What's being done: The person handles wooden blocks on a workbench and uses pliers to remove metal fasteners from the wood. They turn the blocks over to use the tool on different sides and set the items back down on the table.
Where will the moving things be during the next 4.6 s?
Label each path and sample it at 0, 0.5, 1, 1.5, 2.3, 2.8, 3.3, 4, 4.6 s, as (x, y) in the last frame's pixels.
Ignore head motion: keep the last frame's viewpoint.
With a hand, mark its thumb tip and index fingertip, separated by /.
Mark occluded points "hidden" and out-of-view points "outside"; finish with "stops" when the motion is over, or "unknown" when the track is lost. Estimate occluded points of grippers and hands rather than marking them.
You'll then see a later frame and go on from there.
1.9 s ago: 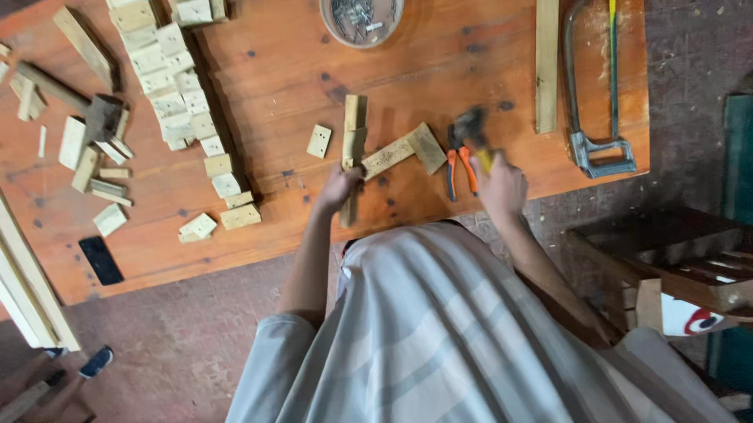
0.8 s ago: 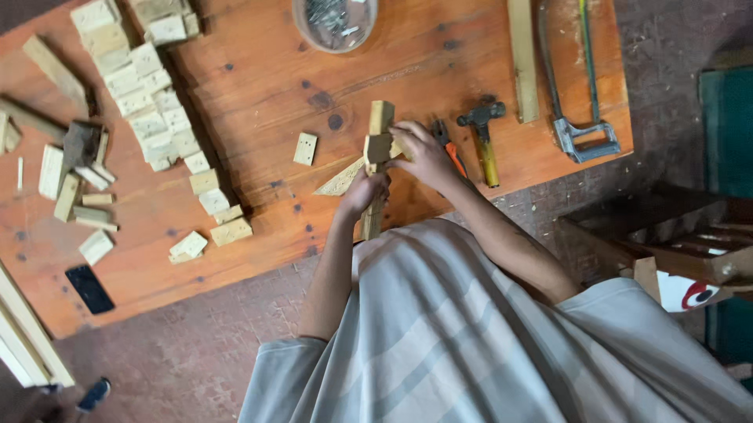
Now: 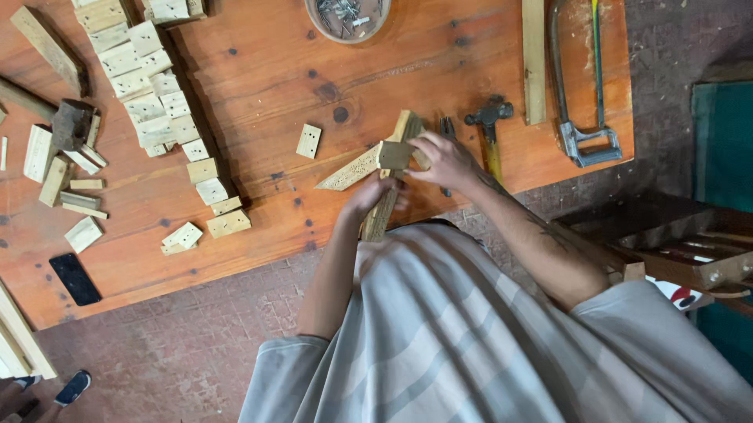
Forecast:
orange-handled pliers: (448, 132) (448, 132) (448, 132) (448, 132) (447, 161) (403, 168) (400, 165) (414, 167) (390, 156)
straight wooden strip with many holes: (389, 176) (391, 204) (388, 198) (367, 158) stops
small pale wooden block: (394, 155) (393, 184) (391, 180) (383, 140) stops
long wooden strip with pointed end: (365, 165) (365, 165) (356, 140) (354, 117) stops
tan wooden block: (421, 154) (421, 154) (412, 132) (410, 106) stops
left hand: (404, 187)/(404, 174) (391, 199)/(385, 185) (381, 157)/(375, 148) (375, 181)/(362, 144) (388, 154)/(385, 132) (381, 169)/(359, 136) (381, 165)/(365, 144) (376, 147)/(368, 151) (379, 148)/(374, 146)
right hand: (405, 171)/(408, 144) (397, 202)/(410, 181) (393, 200)/(408, 181) (382, 158)/(401, 150) (442, 195)/(461, 177) (408, 180)/(422, 177) (396, 192)/(425, 165) (416, 192)/(443, 174) (404, 170)/(416, 154)

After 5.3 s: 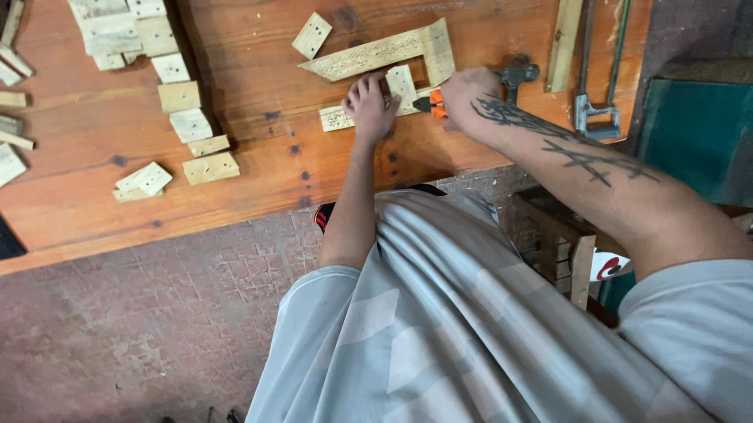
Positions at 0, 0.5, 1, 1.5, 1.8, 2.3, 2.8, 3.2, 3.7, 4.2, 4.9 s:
orange-handled pliers: (435, 105) (476, 128) (450, 126) (435, 117) (431, 119) (430, 117) (445, 119) (463, 86) (466, 82) (467, 79) (440, 58)
small pale wooden block: (401, 87) (399, 94) (400, 106) (401, 109) (405, 108) (404, 109) (405, 108) (392, 110) stops
long wooden strip with pointed end: (369, 56) (369, 56) (369, 56) (369, 56) (369, 56) (369, 56) (369, 56) (359, 59) (359, 62) (357, 63) (352, 66)
left hand: (399, 100)/(383, 79) (407, 131)/(385, 80) (397, 129)/(398, 89) (407, 131)/(402, 93) (414, 125)/(407, 93) (418, 124)/(394, 100) (412, 112)/(410, 85) (410, 78)/(416, 34) (415, 53)/(423, 39) (407, 65)/(411, 24) (414, 54)/(400, 28)
right hand: (450, 132)/(474, 108) (471, 150)/(500, 145) (447, 145)/(468, 142) (429, 134)/(451, 131) (423, 136)/(449, 131) (423, 135)/(450, 129) (445, 132)/(459, 142) (463, 92)/(466, 112) (472, 86)/(471, 97) (463, 94)/(483, 92) (437, 76)/(463, 76)

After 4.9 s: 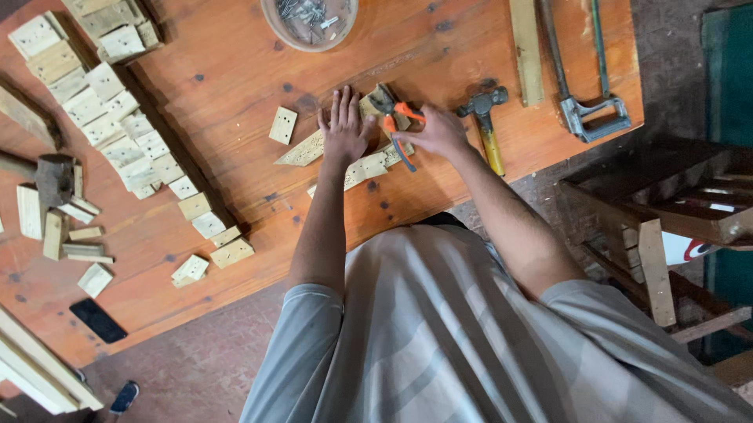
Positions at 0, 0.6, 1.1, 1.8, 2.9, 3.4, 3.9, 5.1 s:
orange-handled pliers: (395, 115) (393, 114) (395, 116) (401, 111) (404, 98) (396, 96) (401, 102) (384, 99)
left hand: (374, 114)/(358, 93) (382, 118)/(357, 96) (377, 115)/(358, 97) (371, 112)/(355, 94) (375, 110)/(361, 96) (420, 133)/(403, 111) (431, 123)/(420, 109) (421, 119)/(416, 124)
right hand: (393, 135)/(424, 122) (393, 151)/(414, 108) (397, 152)/(419, 116) (410, 136)/(427, 111) (408, 117)/(419, 77) (401, 87)/(410, 79) (405, 79)/(407, 81) (398, 97)/(398, 95)

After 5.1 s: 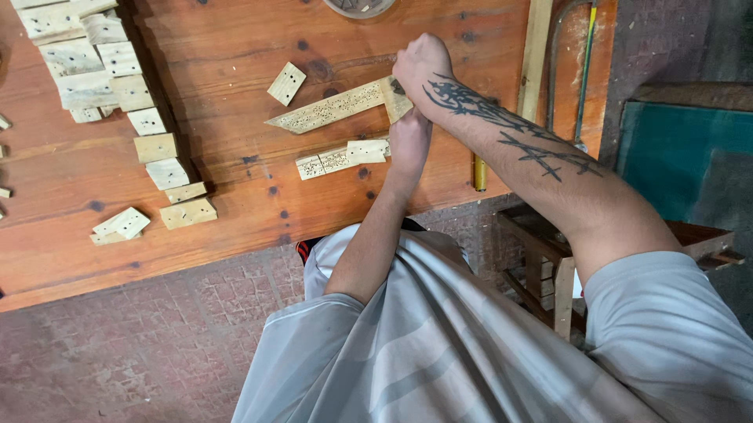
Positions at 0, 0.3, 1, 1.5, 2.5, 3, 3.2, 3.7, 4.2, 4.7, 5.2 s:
orange-handled pliers: (399, 87) (398, 89) (399, 90) (390, 89) (390, 94) (401, 86) (427, 97) (458, 117) (460, 105) stops
long wooden strip with pointed end: (329, 109) (329, 109) (329, 109) (329, 109) (326, 109) (326, 106) (326, 107) (319, 112) stops
tan wooden block: (397, 100) (397, 100) (397, 100) (397, 100) (397, 100) (397, 100) (397, 100) (397, 100) (384, 89) stops
left hand: (425, 118)/(421, 120) (425, 117)/(421, 121) (424, 116)/(420, 121) (408, 105)/(400, 101) (392, 104)/(382, 69) (391, 104)/(381, 67) (392, 112)/(380, 70) (377, 107)/(375, 82) (367, 92)/(364, 86) (364, 94)/(369, 80) (361, 98)/(367, 84)
right hand: (417, 88)/(416, 86) (421, 72)/(418, 82) (416, 72)/(418, 81) (408, 83)/(406, 77) (433, 82)/(431, 72) (452, 81)/(438, 55) (445, 119)/(468, 96) (425, 142)/(454, 130) (374, 113)/(400, 70) (388, 114)/(392, 66) (392, 112)/(394, 76)

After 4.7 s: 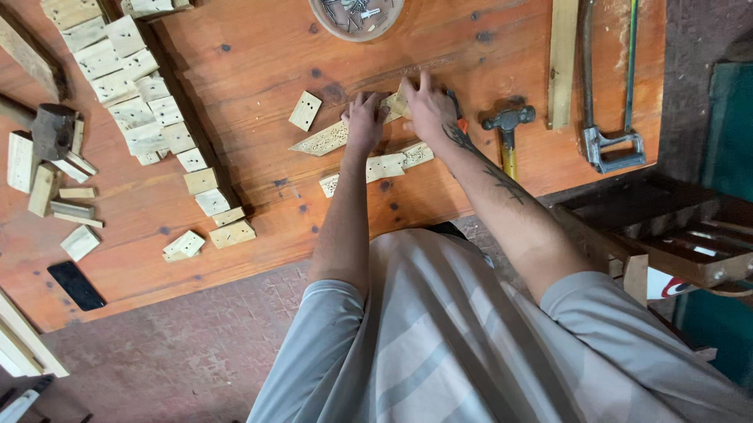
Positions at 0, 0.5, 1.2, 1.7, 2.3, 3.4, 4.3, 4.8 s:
tan wooden block: (402, 102) (403, 104) (401, 103) (407, 107) (408, 116) (405, 121) (404, 103) (407, 105)
right hand: (408, 127)/(408, 80) (412, 125)/(409, 90) (415, 126)/(412, 98) (405, 129)/(416, 85) (405, 101)/(421, 102) (407, 103)/(431, 100) (400, 122)/(412, 98) (404, 127)/(409, 91)

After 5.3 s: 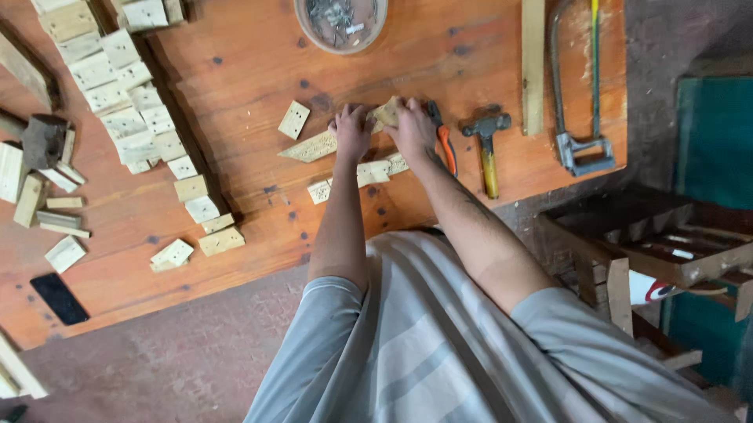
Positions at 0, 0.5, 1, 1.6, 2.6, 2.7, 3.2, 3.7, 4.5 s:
orange-handled pliers: (441, 132) (441, 132) (416, 147) (443, 147) (418, 160) (408, 161) (403, 142) (412, 137) (411, 140)
tan wooden block: (389, 113) (388, 112) (399, 123) stops
left hand: (375, 120)/(374, 110) (375, 124)/(371, 115) (379, 122)/(374, 107) (392, 113)/(391, 113) (411, 152)/(411, 156) (405, 151)/(405, 155) (400, 138)/(400, 143) (406, 143)/(401, 158) (402, 146)/(397, 156)
right hand: (385, 131)/(399, 100) (386, 133)/(398, 106) (419, 126)/(434, 105) (437, 164)/(455, 144) (410, 155)/(418, 144) (408, 154)/(417, 138) (418, 129)/(425, 123) (424, 132)/(430, 126) (412, 154)/(421, 141)

